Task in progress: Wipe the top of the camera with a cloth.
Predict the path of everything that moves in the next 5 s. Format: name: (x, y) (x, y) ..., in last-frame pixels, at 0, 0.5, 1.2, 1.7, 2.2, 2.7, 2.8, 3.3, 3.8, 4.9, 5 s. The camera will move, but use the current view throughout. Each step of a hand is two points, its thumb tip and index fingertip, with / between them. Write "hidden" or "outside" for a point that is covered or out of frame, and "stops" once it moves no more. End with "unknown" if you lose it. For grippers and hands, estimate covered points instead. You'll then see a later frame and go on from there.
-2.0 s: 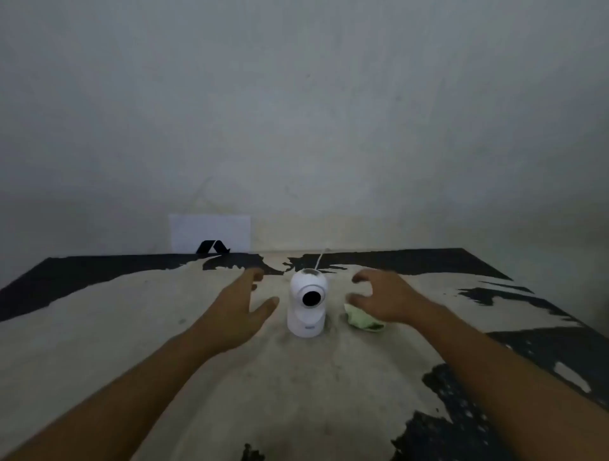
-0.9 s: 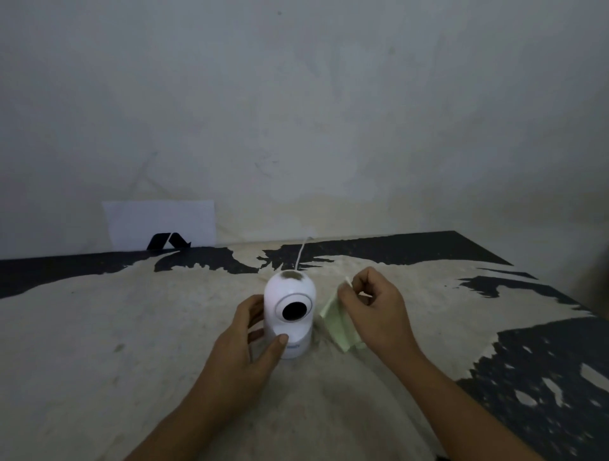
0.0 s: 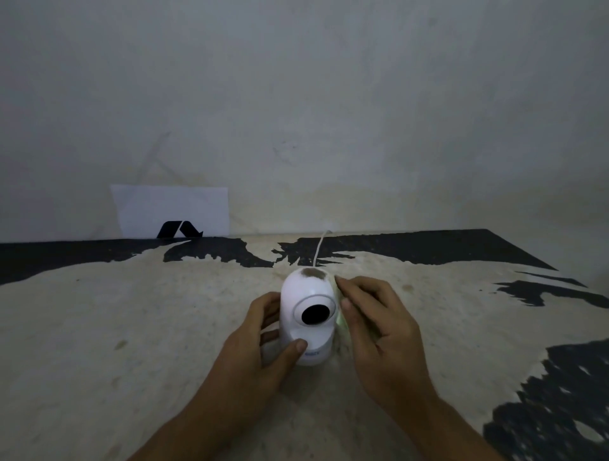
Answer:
light green cloth: (341, 309) (343, 305) (344, 303) (341, 289) (337, 287) (343, 297) (343, 286) (344, 296) (338, 288) (345, 290) (343, 294)
right hand: (348, 301)/(341, 273) (355, 303)/(345, 274) (356, 303)/(350, 269) (353, 302)/(337, 276) (350, 300)/(339, 270) (352, 300)/(340, 273) (348, 300)/(336, 274) (355, 297)/(338, 264) (352, 298)/(334, 266) (351, 294)/(329, 263) (348, 297)/(329, 265)

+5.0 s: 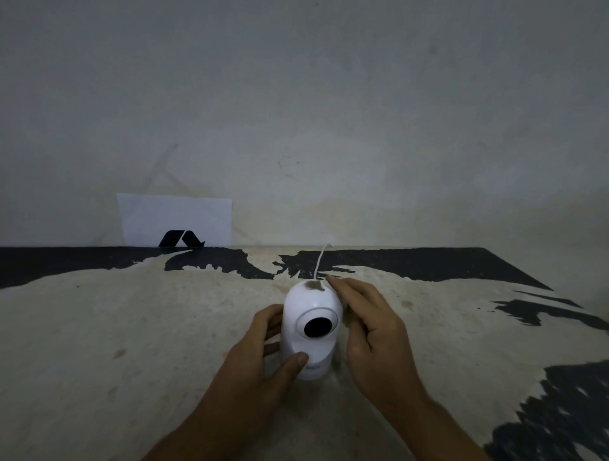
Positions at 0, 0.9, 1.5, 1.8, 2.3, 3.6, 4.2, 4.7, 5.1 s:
light green cloth: (346, 308) (346, 308) (345, 307) (346, 304) (351, 304) (351, 298) (292, 325) (296, 317) (298, 325)
right hand: (350, 310)/(332, 278) (348, 312)/(338, 279) (336, 319)/(326, 291) (340, 318)/(327, 295) (336, 321)/(327, 292) (335, 322)/(330, 287) (297, 346)/(282, 317) (294, 355)/(283, 315) (305, 339)/(295, 310)

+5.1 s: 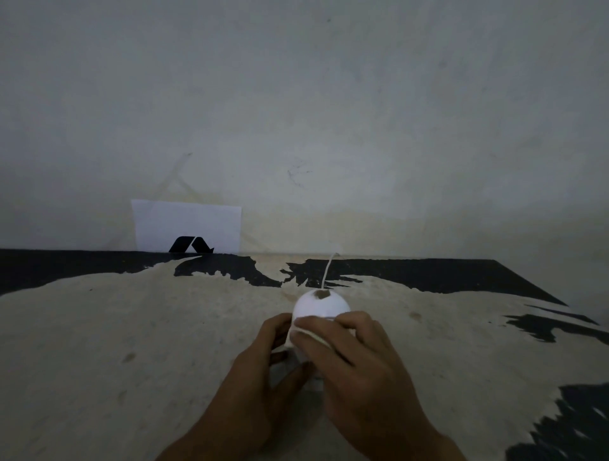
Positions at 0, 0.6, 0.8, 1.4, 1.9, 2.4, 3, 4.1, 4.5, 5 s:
light green cloth: (306, 335) (337, 297) (338, 296) (336, 298) (347, 327) (344, 324) (338, 303) (334, 299) (330, 308) (347, 337)
right hand: (313, 349)/(303, 320) (363, 315)/(341, 291) (361, 301)/(340, 287) (356, 312)/(339, 291) (340, 321)/(336, 305) (336, 325)/(334, 300) (348, 309)/(334, 288) (347, 305)/(327, 287) (339, 315)/(328, 290) (352, 304)/(336, 307)

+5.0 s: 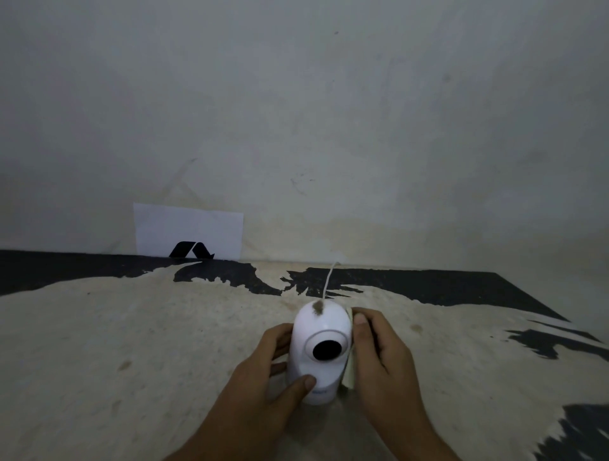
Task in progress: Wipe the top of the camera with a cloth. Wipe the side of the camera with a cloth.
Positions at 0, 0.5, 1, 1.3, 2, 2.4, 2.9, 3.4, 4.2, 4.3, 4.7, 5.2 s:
light green cloth: (349, 350) (363, 336) (314, 351) (298, 345) (306, 324) (313, 326) (302, 341) (309, 326) (306, 320) (305, 319) (300, 323) (306, 315)
left hand: (321, 376)/(304, 328) (321, 377)/(304, 327) (291, 356)/(285, 329) (304, 369)/(299, 330) (299, 339)/(298, 307) (309, 345)/(307, 310) (304, 335)/(293, 300) (317, 345)/(313, 318) (313, 345)/(302, 300) (306, 341)/(304, 302) (310, 354)/(320, 308) (309, 340)/(313, 299)
right hand: (354, 316)/(338, 319) (370, 312)/(361, 309) (335, 338)/(331, 324) (309, 357)/(321, 333) (350, 333)/(345, 311) (343, 340)/(339, 314) (344, 343)/(342, 314) (342, 337)/(340, 312) stops

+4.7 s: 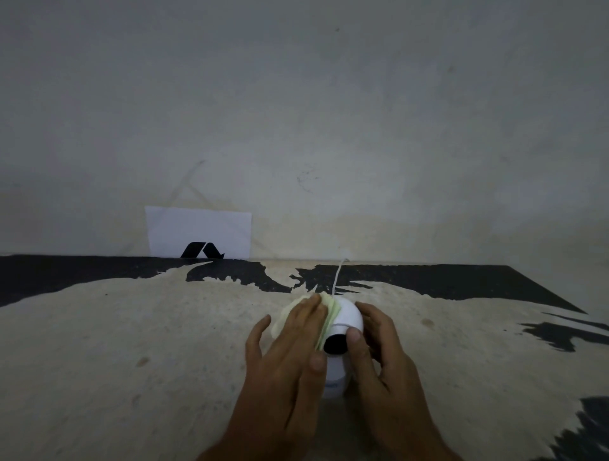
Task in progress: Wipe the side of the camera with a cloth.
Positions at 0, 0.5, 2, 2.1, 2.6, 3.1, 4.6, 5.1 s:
light green cloth: (309, 317) (315, 310) (339, 310) (332, 309) (322, 306) (346, 312) (327, 314) (309, 324)
left hand: (320, 347)/(329, 303) (318, 333)/(322, 294) (344, 372)/(348, 296) (340, 362)/(342, 292) (354, 367)/(355, 299) (342, 360)/(342, 288) (338, 383)/(358, 329) (303, 359)/(317, 301)
right hand: (351, 335)/(348, 306) (348, 333)/(349, 307) (351, 334)/(351, 304) (352, 335)/(351, 304) (349, 334)/(349, 304) (348, 333)/(349, 305) (361, 335)/(350, 309) (348, 361)/(352, 309)

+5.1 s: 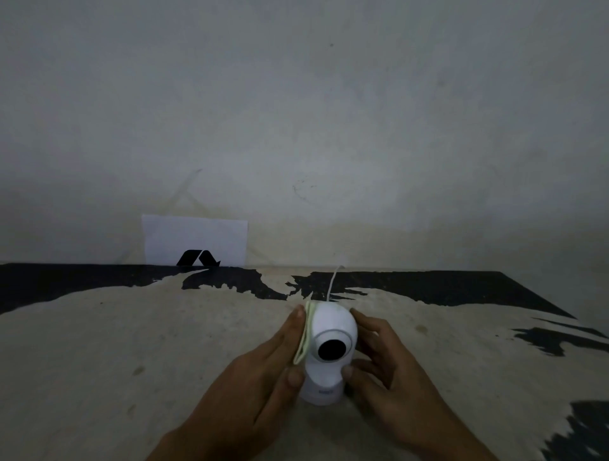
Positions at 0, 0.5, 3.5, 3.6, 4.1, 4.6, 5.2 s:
light green cloth: (304, 332) (321, 323) (313, 389) (315, 390) (339, 357) (335, 353) (340, 396)
left hand: (299, 366)/(312, 309) (311, 361)/(325, 302) (304, 379)/(297, 341) (300, 351)/(297, 322) (316, 345)/(322, 312) (313, 343)/(322, 314) (315, 345)/(318, 314)
right hand: (343, 368)/(347, 316) (344, 367)/(345, 314) (324, 369)/(342, 321) (332, 368)/(345, 323) (355, 345)/(357, 330) (353, 338)/(352, 331) (335, 376)/(348, 338)

